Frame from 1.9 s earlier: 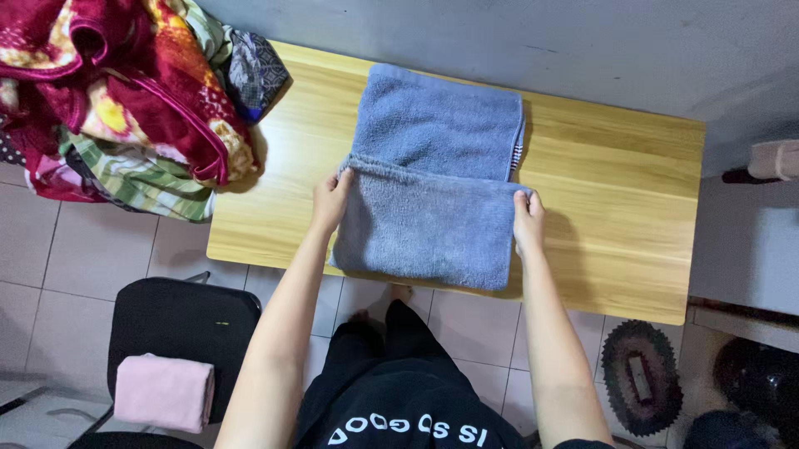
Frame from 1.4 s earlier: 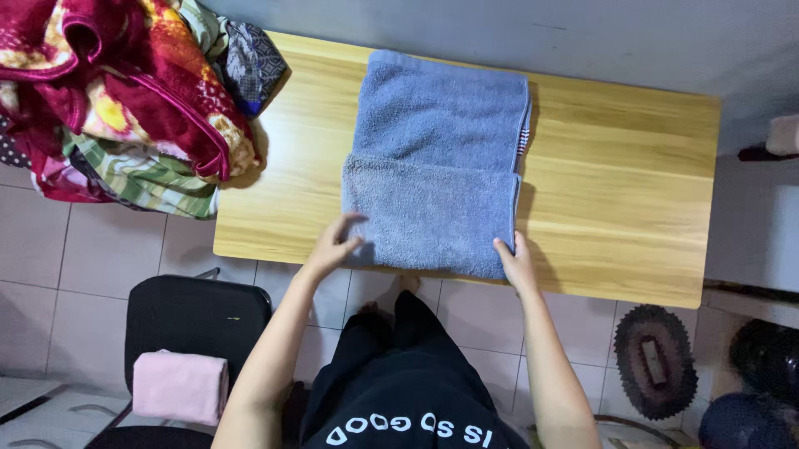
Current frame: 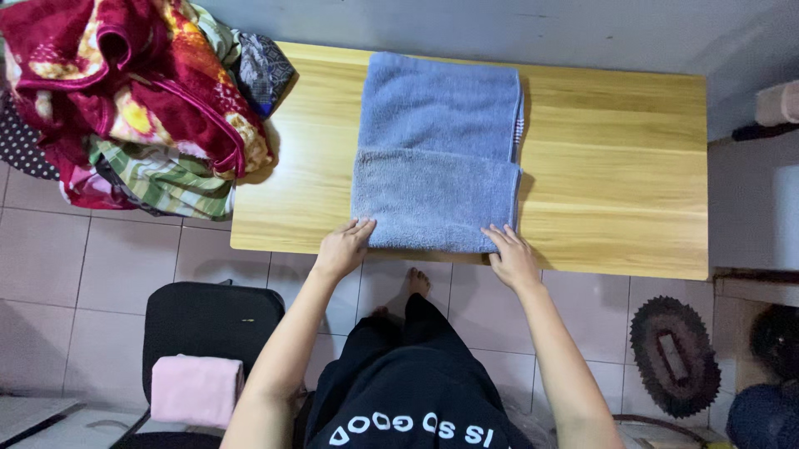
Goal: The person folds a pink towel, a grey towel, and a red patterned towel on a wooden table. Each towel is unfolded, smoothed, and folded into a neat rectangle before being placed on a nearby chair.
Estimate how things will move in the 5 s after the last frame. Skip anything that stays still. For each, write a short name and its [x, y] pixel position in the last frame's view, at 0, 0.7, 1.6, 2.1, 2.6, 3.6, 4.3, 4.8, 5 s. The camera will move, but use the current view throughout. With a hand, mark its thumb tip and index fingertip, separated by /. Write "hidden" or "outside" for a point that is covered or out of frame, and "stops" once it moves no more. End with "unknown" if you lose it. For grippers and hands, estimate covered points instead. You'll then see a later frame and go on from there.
blue-grey towel: [438, 155] [436, 173] [439, 144] [439, 144] [439, 144] [421, 199] [415, 182] [422, 186] [426, 179]
left hand: [361, 246]/[373, 220] [342, 187]/[344, 178] [418, 140]/[418, 110] [407, 135]/[394, 99] [378, 206]/[379, 160] [328, 141]/[323, 137] [344, 183]/[334, 177] [352, 188]/[347, 173] [373, 184]/[358, 150]
right hand: [493, 254]/[483, 228] [530, 205]/[529, 189] [454, 125]/[460, 101] [462, 143]/[475, 114] [476, 201]/[494, 159] [499, 155]/[505, 139] [412, 169]/[430, 139] [404, 170]/[419, 148] [424, 166]/[431, 146]

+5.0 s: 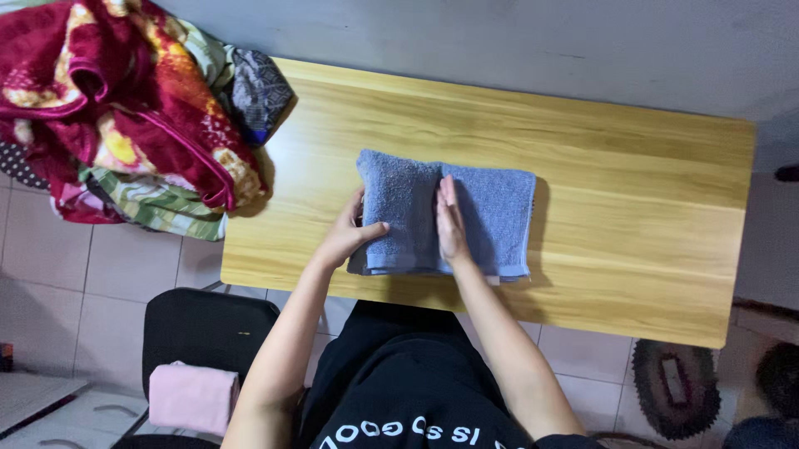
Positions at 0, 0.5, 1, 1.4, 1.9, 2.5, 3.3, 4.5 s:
blue-grey towel: [443, 218] [488, 223] [503, 227] [507, 227] [506, 218] [506, 218] [506, 221] [409, 279]
left hand: [387, 225]/[373, 182] [487, 241]/[462, 180] [540, 251]/[544, 205] [471, 217]/[487, 190] [504, 227]/[512, 193] [510, 202]/[495, 158] [481, 234]/[446, 194] [360, 299]/[384, 263]
right hand: [441, 200]/[450, 174] [503, 229]/[508, 207] [560, 233]/[531, 225] [538, 222]/[548, 210] [496, 222]/[509, 191] [520, 207]/[538, 180] [529, 217]/[556, 199] [453, 265]/[432, 248]

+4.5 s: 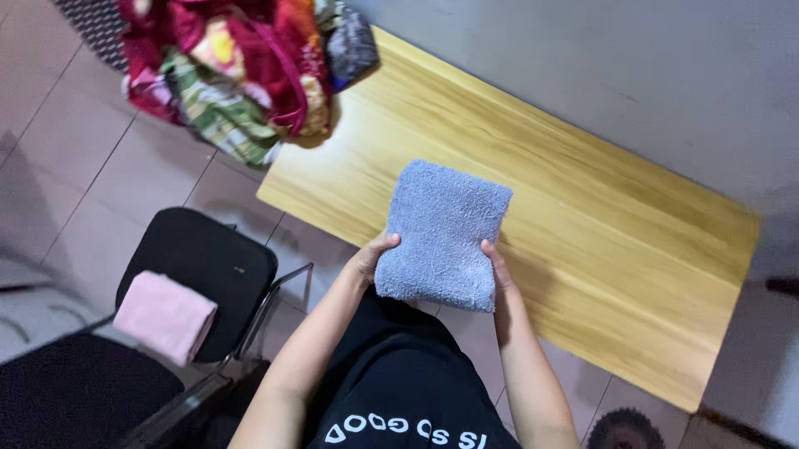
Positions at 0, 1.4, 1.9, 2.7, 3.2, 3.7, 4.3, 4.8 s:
blue-grey towel: [443, 236] [199, 343] [196, 319] [166, 317] [174, 314] stops
left hand: [397, 236]/[418, 225] [102, 413]/[82, 394] [107, 373]/[79, 374] [104, 353]/[67, 347] [89, 342]/[53, 337] [109, 380]/[76, 380] [144, 370]/[111, 360] [180, 356]/[140, 338]
right hand: [482, 241]/[461, 233] [165, 345]/[181, 343] [157, 317]/[169, 310] [119, 339]/[95, 320] [115, 339]/[101, 315] [114, 336]/[99, 315] [172, 324]/[163, 296] [201, 334]/[184, 300]

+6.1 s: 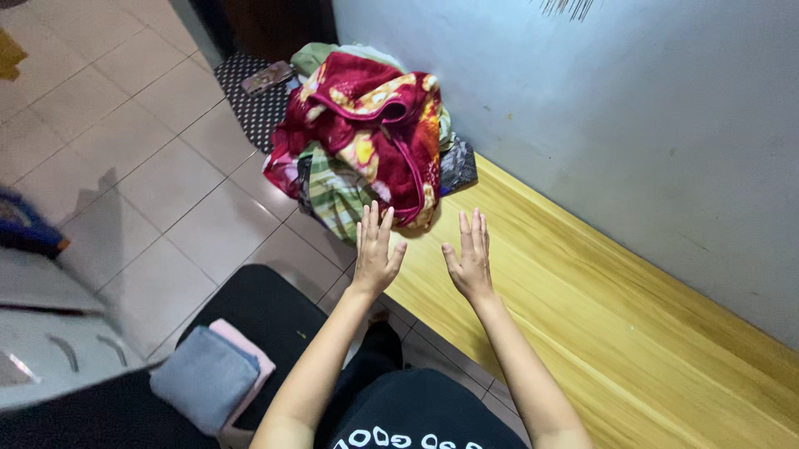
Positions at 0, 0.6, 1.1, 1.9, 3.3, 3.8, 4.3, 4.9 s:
red patterned towel: [372, 131] [372, 131] [373, 139] [427, 170] [670, 319] [637, 338] [627, 323] [635, 283]
left hand: [404, 243]/[389, 209] [369, 156]/[355, 119] [359, 153]/[336, 111] [345, 109]/[343, 102] [607, 209]/[610, 210] [663, 313]/[662, 308] [639, 290]/[640, 288] [588, 197]/[578, 186]
right hand: [445, 244]/[463, 213] [410, 176]/[441, 146] [422, 179]/[424, 165] [514, 175]/[531, 145] outside [725, 331]/[731, 301] [664, 329]/[653, 325] outside

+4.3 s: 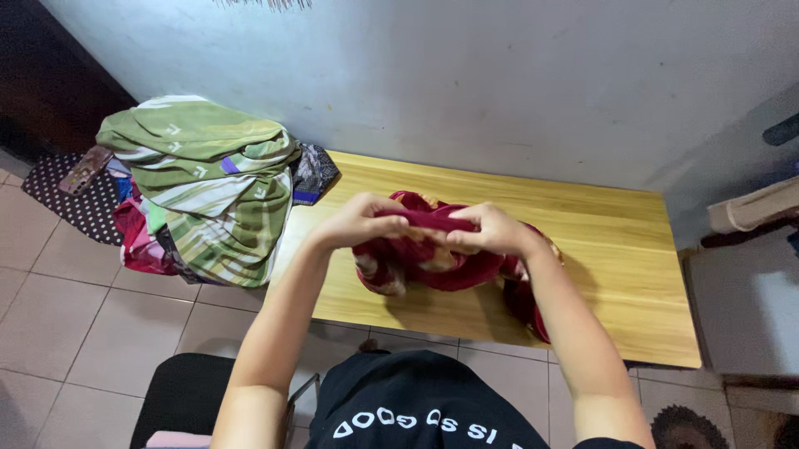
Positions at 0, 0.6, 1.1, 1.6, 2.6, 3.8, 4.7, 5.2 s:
red patterned towel: [443, 249] [436, 211] [470, 213] [426, 235] [428, 220] [418, 204] [427, 210] [404, 226]
left hand: [404, 224]/[412, 221] [332, 172]/[327, 166] [298, 196]/[296, 187] [421, 214]/[419, 164] [358, 135]/[358, 130] [392, 150]/[378, 141] [306, 134]/[324, 143] [417, 217]/[406, 199]
right hand: [449, 241]/[448, 242] [581, 162]/[575, 145] [685, 150]/[683, 144] [465, 178]/[468, 170] [529, 220]/[523, 203] [493, 190]/[499, 177] [572, 153]/[564, 154] [475, 174]/[472, 168]

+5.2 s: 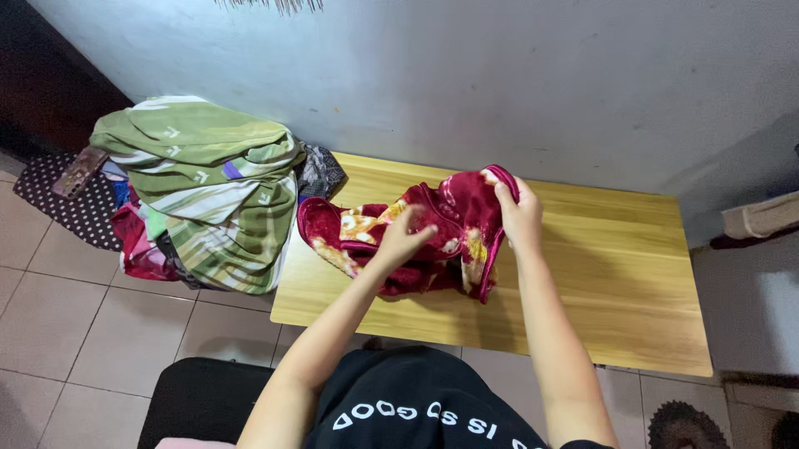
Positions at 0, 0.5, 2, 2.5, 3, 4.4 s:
red patterned towel: [424, 239] [435, 232] [436, 234] [467, 189] [468, 174] outside
left hand: [436, 228]/[423, 208] [442, 240]/[437, 239] [455, 195]/[450, 183] [415, 196]/[409, 180] [359, 105]/[366, 64] outside
right hand: [498, 187]/[494, 179] [539, 199]/[531, 197] [521, 188]/[484, 171] [628, 63]/[610, 50] [643, 76]/[645, 62] outside

